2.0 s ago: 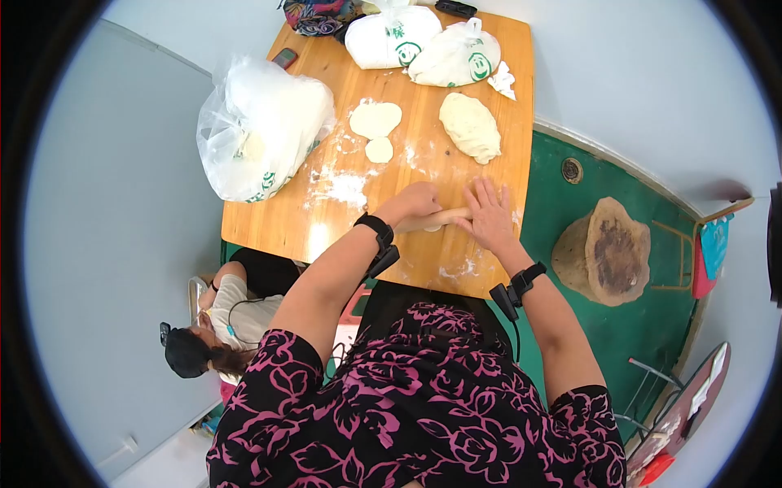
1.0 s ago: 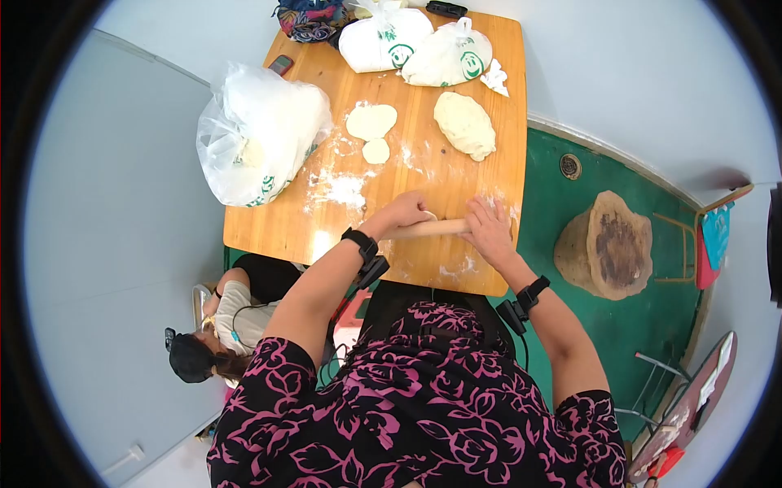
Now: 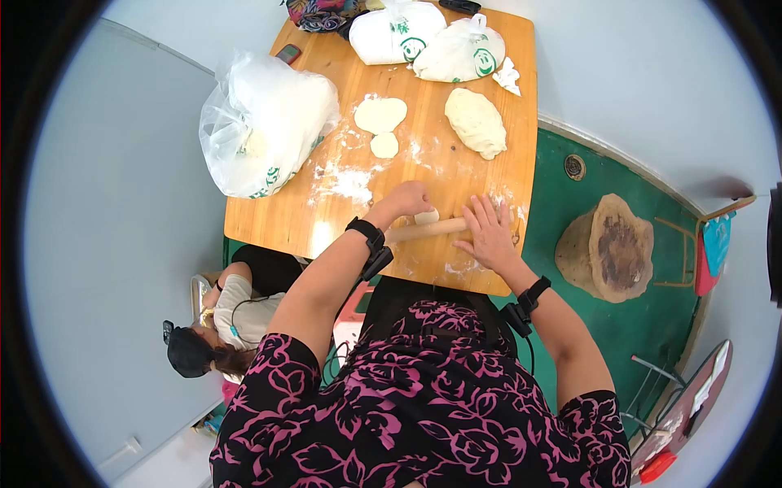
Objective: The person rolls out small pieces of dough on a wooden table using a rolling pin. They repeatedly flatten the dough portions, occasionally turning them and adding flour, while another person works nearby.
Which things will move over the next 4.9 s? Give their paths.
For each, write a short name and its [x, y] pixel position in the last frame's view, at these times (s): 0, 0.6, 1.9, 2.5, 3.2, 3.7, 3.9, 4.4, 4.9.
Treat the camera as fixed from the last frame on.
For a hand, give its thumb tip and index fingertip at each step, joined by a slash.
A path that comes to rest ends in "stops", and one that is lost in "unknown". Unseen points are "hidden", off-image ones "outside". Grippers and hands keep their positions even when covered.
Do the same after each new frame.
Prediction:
wooden rolling pin: [447, 226] [449, 223] [451, 228] [452, 236] [454, 219] [454, 221] [453, 214] [461, 237] [456, 215]
small flattened dough piece: [426, 217] [432, 219] [429, 221] [434, 225] [434, 221] [435, 215] [433, 224] [449, 219] [439, 219]
left hand: [429, 209]/[420, 207] [435, 219]/[433, 209] [435, 209]/[429, 210] [434, 222]/[428, 216] [430, 205]/[426, 204] [432, 205]/[427, 205] [435, 205]/[429, 205] [439, 218]/[438, 213] [435, 208]/[432, 202]
right hand: [454, 242]/[467, 209] [460, 232]/[465, 210] [458, 241]/[468, 208] [471, 239]/[474, 224] [461, 219]/[475, 189] [463, 226]/[474, 194] [461, 212]/[472, 181] [485, 238]/[486, 225] [464, 211]/[473, 183]

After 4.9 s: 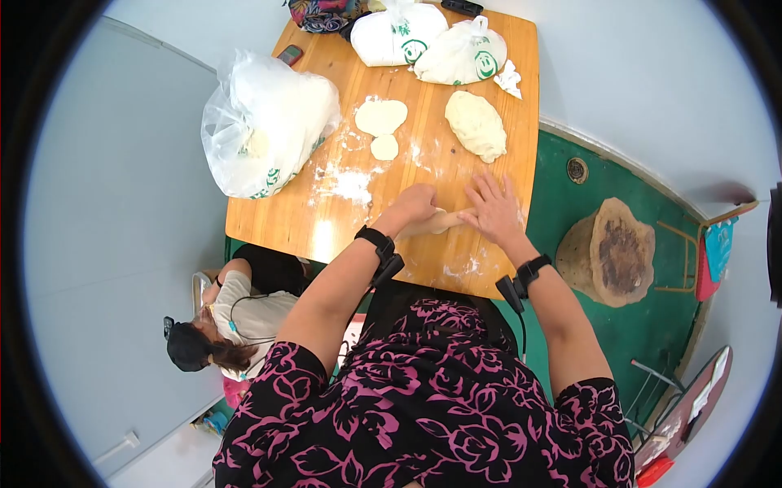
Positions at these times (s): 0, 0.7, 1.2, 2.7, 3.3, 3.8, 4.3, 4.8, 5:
wooden rolling pin: [455, 218] [457, 236] [451, 227] [459, 249] [448, 244] [451, 235] [452, 231] [462, 253] [452, 238]
left hand: [433, 210]/[431, 204] [439, 216]/[433, 209] [425, 220]/[414, 221] [435, 220]/[431, 219] [428, 217]/[425, 214] [436, 217]/[436, 214] [438, 216]/[436, 212] [442, 221]/[435, 221] [431, 229]/[420, 227]
right hand: [463, 215]/[471, 187] [477, 237]/[482, 214] [462, 225]/[472, 203] [476, 264]/[484, 243] [473, 252]/[474, 235] [465, 244]/[469, 215] [462, 235]/[470, 206] [479, 260]/[483, 245] [472, 243]/[475, 227]

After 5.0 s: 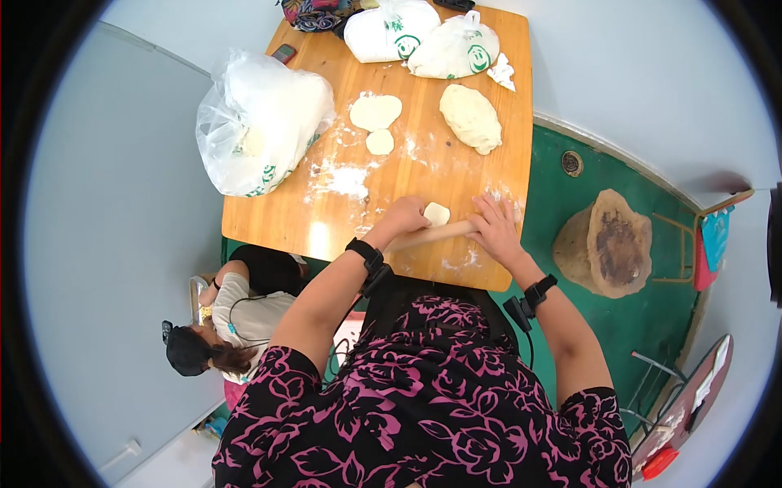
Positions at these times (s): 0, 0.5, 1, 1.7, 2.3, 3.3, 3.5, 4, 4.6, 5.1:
wooden rolling pin: [450, 231] [448, 223] [448, 225] [444, 218] [434, 210] [430, 204] [435, 215] [457, 200] [446, 209] [445, 215]
left hand: [428, 222]/[417, 221] [430, 206]/[421, 209] [427, 207]/[418, 207] [419, 209]/[411, 208] [401, 205]/[387, 184] [396, 179]/[378, 158] [396, 192]/[383, 171] [424, 214]/[421, 205] [405, 224]/[399, 215] [413, 180]/[400, 154]
right hand: [470, 235]/[473, 219] [460, 223]/[468, 196] [463, 227]/[470, 201] [459, 225]/[466, 204] [453, 200]/[463, 173] [456, 200]/[468, 177] [467, 235]/[473, 217] [485, 237]/[497, 223] [477, 240]/[487, 226] [473, 215]/[487, 189]

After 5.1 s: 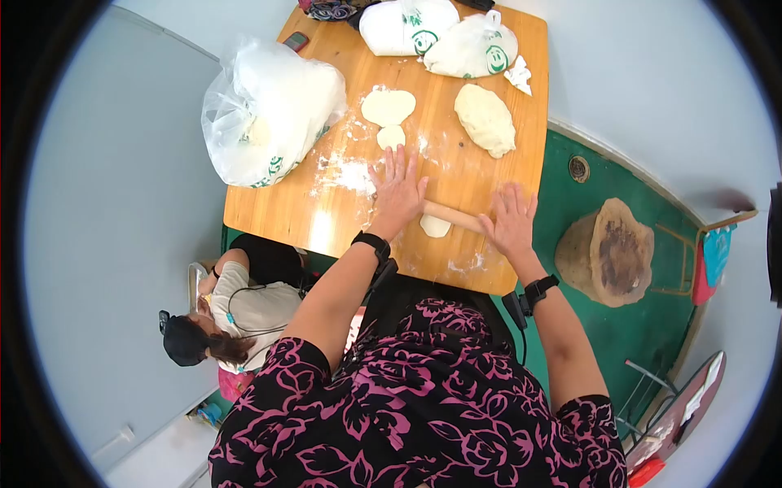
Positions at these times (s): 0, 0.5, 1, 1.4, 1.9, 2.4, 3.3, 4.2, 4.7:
wooden rolling pin: [455, 217] [456, 216] [476, 196] [481, 213] [485, 210] [447, 237] [456, 235] [460, 223] [496, 204]
small flattened dough piece: [435, 223] [435, 223] [436, 222] [438, 224] [447, 236] [437, 231] stops
left hand: [424, 180]/[412, 152] [429, 175]/[420, 149] [429, 219]/[428, 202] [437, 215]/[436, 207] [442, 231]/[439, 225] [397, 218]/[384, 194] [426, 199]/[419, 171] [430, 179]/[423, 153] [439, 220]/[434, 207]
right hand: [482, 218]/[498, 193] [478, 223]/[494, 197] [504, 242]/[516, 228] [504, 257]/[515, 245] [505, 252]/[517, 241] [477, 261]/[485, 240] [473, 257]/[487, 226] [484, 241]/[496, 219] [511, 251]/[525, 243]

